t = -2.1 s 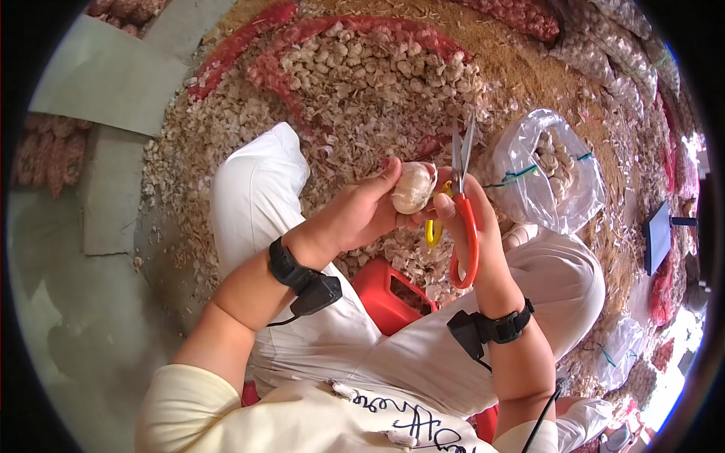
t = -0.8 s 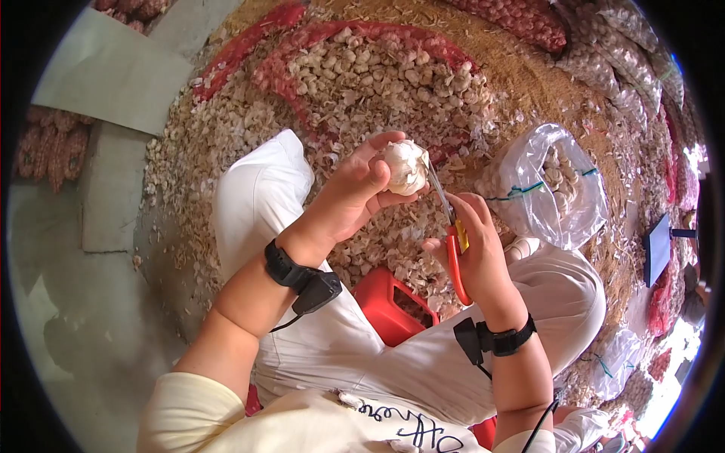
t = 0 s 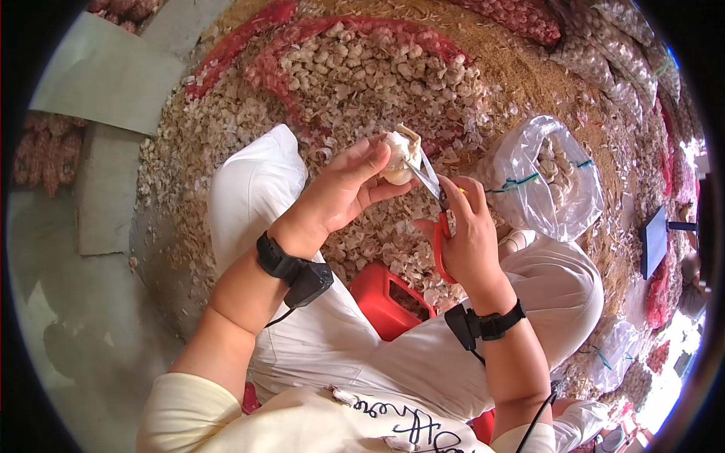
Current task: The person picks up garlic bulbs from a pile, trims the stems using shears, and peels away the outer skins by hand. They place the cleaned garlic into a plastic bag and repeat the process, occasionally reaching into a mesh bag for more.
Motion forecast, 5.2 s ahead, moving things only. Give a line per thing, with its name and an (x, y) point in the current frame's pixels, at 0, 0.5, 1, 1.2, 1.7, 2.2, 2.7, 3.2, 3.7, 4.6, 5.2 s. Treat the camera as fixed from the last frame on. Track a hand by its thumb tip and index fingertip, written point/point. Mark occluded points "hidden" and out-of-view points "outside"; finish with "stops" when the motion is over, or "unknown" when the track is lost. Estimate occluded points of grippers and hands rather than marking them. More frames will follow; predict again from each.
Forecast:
red and yellow shears: (441, 204) (445, 215) (440, 208) (439, 208) (443, 211) (466, 202) (461, 209) (471, 203) (470, 205) (467, 206) (487, 206)
white garlic bulb: (399, 157) (388, 156) (401, 171) (399, 170) (401, 175) (417, 207) (431, 203) (433, 193) (432, 200) (432, 194) (420, 175)
left hand: (380, 142)/(406, 144) (364, 140)/(396, 145) (383, 149)/(409, 162) (388, 147)/(410, 158) (391, 155)/(411, 164) (432, 233)/(435, 181) (433, 210)/(445, 192) (430, 215)/(424, 156) (432, 221)/(438, 180) (425, 190)/(427, 173) (406, 166)/(421, 158)
right hand: (423, 221)/(443, 177) (417, 231)/(437, 183) (419, 229)/(439, 179) (419, 228)/(438, 177) (426, 223)/(443, 185) (448, 201)/(445, 195) (441, 204)/(441, 186) (459, 199)/(456, 183) (449, 200)/(449, 184) (436, 217)/(451, 179) (463, 206)/(468, 177)

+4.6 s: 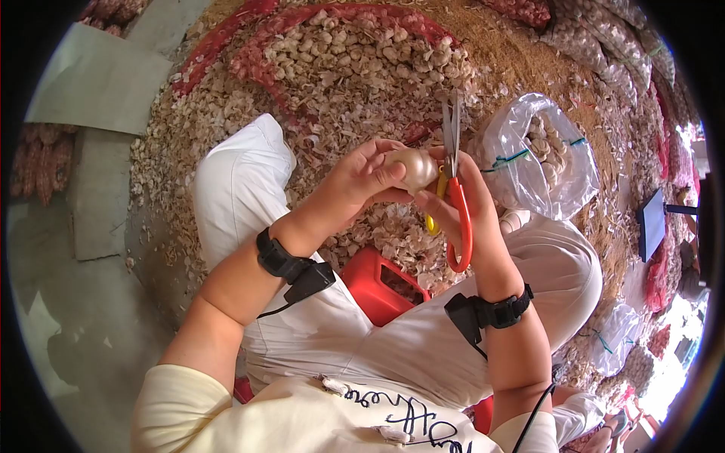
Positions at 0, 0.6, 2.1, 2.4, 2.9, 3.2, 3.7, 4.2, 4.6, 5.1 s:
red and yellow shears: (450, 181) (471, 181) (460, 177) (475, 178) (514, 172) (576, 202) (545, 195) (517, 160) (517, 175) (489, 185)
white garlic bulb: (412, 170) (400, 152) (430, 167) (411, 166) (399, 199) (586, 167) hidden hidden hidden hidden
brownish garlic bulb: hidden hidden hidden hidden hidden hidden hidden (419, 44) (435, 52) (301, 77)
left hand: (404, 166)/(407, 149) (384, 143)/(401, 135) (410, 180)/(417, 140) (410, 189)/(408, 146) (398, 180)/(410, 186) (531, 148)/(546, 176) (392, 128)/(390, 129) (425, 63)/(424, 46) (427, 32)/(444, 54) (317, 106)/(317, 53)
right hand: (417, 193)/(432, 154) (445, 182)/(450, 152) (432, 190)/(448, 152) (449, 177)/(458, 148) (503, 158)/(494, 138) (568, 202)/(554, 161) (543, 206)/(516, 182) (505, 158)/(493, 164) (503, 174)/(494, 166) (469, 189)/(469, 163)

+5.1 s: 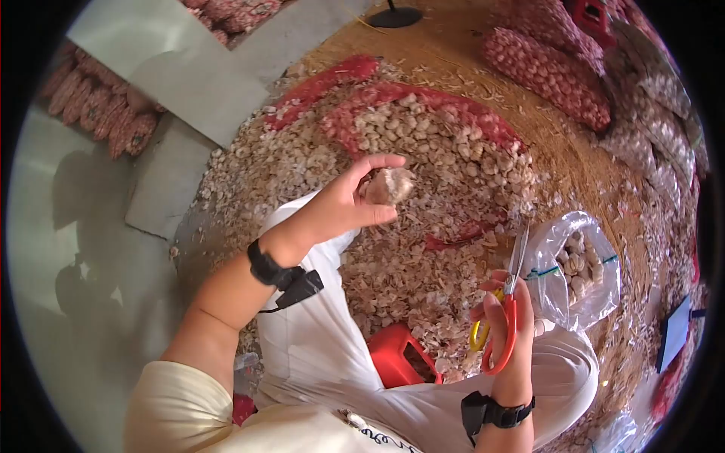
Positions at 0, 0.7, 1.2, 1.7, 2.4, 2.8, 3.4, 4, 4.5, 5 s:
red and yellow shears: (506, 297) (495, 318) (500, 323) (545, 276) (558, 292) (547, 273) (448, 303) (466, 286) (451, 291) (450, 294)
brownish garlic bulb: (389, 186) (401, 261) hidden hidden hidden hidden hidden hidden hidden hidden
pinkish garlic bulb: hidden hidden hidden hidden (487, 161) (486, 185) (431, 291) (445, 271) (438, 272) (420, 249)
left hand: (396, 214)/(404, 166) (358, 232)/(432, 249) (248, 215)/(247, 209) (446, 200)/(441, 189) (488, 185)/(490, 167) (486, 167)/(494, 183) (429, 265)/(446, 294) (444, 282)/(456, 248) (436, 266)/(454, 264) (398, 215)/(434, 249)
right hand: (490, 298)/(497, 276) (486, 288)/(491, 267) (494, 296)/(502, 276) (518, 298)/(523, 278) (546, 278)/(538, 279) (538, 280)/(529, 274) (452, 307)/(456, 274) (463, 277)/(477, 258) (443, 294)/(455, 267) (440, 305)/(466, 273)

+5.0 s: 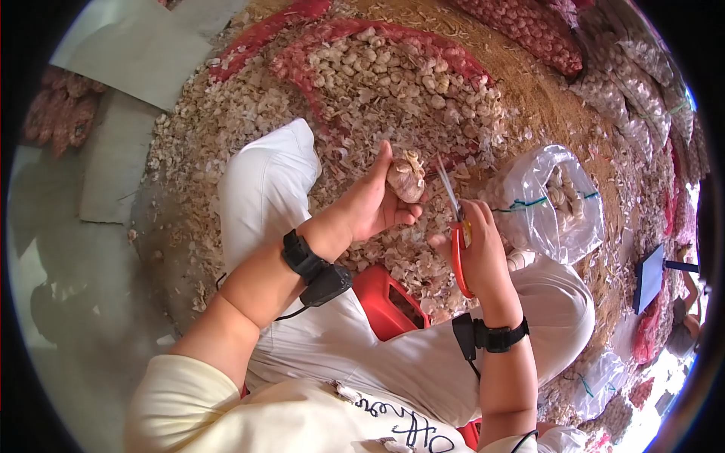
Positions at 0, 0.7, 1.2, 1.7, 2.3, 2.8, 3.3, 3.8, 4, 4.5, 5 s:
red and yellow shears: (459, 224) (439, 233) (468, 220) (481, 222) (473, 228) (471, 216) (434, 225) stops
pinkish garlic bulb: (407, 178) (410, 189) (417, 189) (436, 208) (434, 220) (397, 165) (419, 194) (448, 204) (458, 203) (443, 204) (453, 198)
left hand: (378, 140)/(422, 177) (411, 159)/(429, 184) (397, 147)/(434, 167) (441, 212)/(447, 186) (439, 204)/(447, 192) (397, 148)/(407, 155) (405, 163)/(426, 173) (417, 186)/(423, 183) (435, 214)/(435, 162) (433, 209)/(434, 194) (434, 212)/(426, 196)
right hand: (435, 241)/(459, 203) (415, 239)/(439, 216) (444, 221)/(451, 212) (466, 211)/(450, 198) (458, 215)/(444, 217) (446, 222)/(464, 203) (449, 188)/(441, 172) (479, 197)/(452, 176) (490, 199)/(463, 176) (439, 225)/(453, 179) (445, 221)/(466, 176)

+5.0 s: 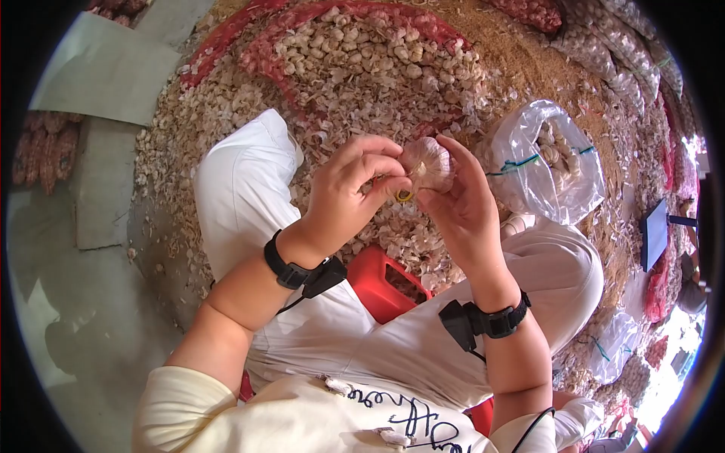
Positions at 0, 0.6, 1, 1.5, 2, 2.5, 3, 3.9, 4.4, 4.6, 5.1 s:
pinkish garlic bulb: (427, 165) (426, 167) (421, 170) (419, 169) (425, 174) (430, 165) (419, 175) (413, 184) (419, 175) stops
left hand: (408, 183)/(396, 167) (412, 185)/(403, 156) (395, 164)/(392, 157) (408, 179)/(407, 145) (396, 165)/(399, 168) (392, 160)/(394, 141) (392, 156)/(409, 157) (392, 154)/(396, 162) (415, 196)/(401, 164) (409, 181)/(404, 167) (416, 197)/(413, 149)
right hand: (422, 192)/(439, 139) (420, 192)/(436, 141) (420, 194)/(432, 145) (425, 189)/(430, 139) (429, 186)/(429, 144) (455, 168)/(433, 143) (432, 178)/(426, 146) (422, 192)/(409, 164) (426, 193)/(419, 152) (427, 187)/(422, 154) (437, 174)/(424, 161)

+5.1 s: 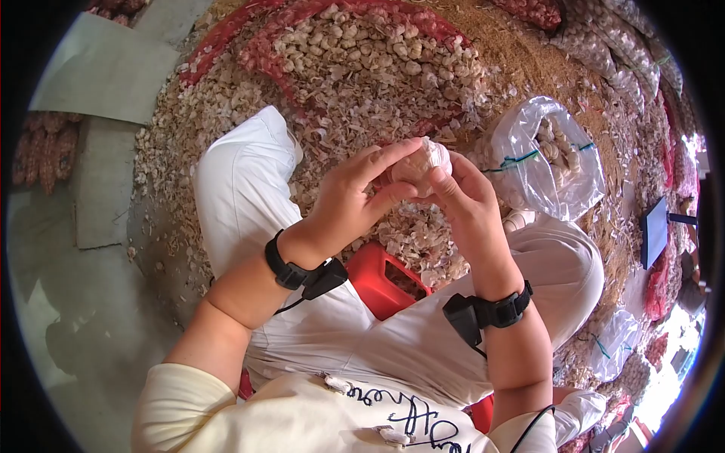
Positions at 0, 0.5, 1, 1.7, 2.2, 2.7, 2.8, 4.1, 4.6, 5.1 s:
left hand: (415, 192)/(412, 144) (417, 187)/(419, 146) (414, 183)/(424, 132) (405, 181)/(409, 164) (402, 179)/(407, 170) (407, 187)/(418, 177) (408, 186)/(413, 176) (412, 191)/(419, 174) (423, 189)/(415, 159) (417, 198)/(416, 158)

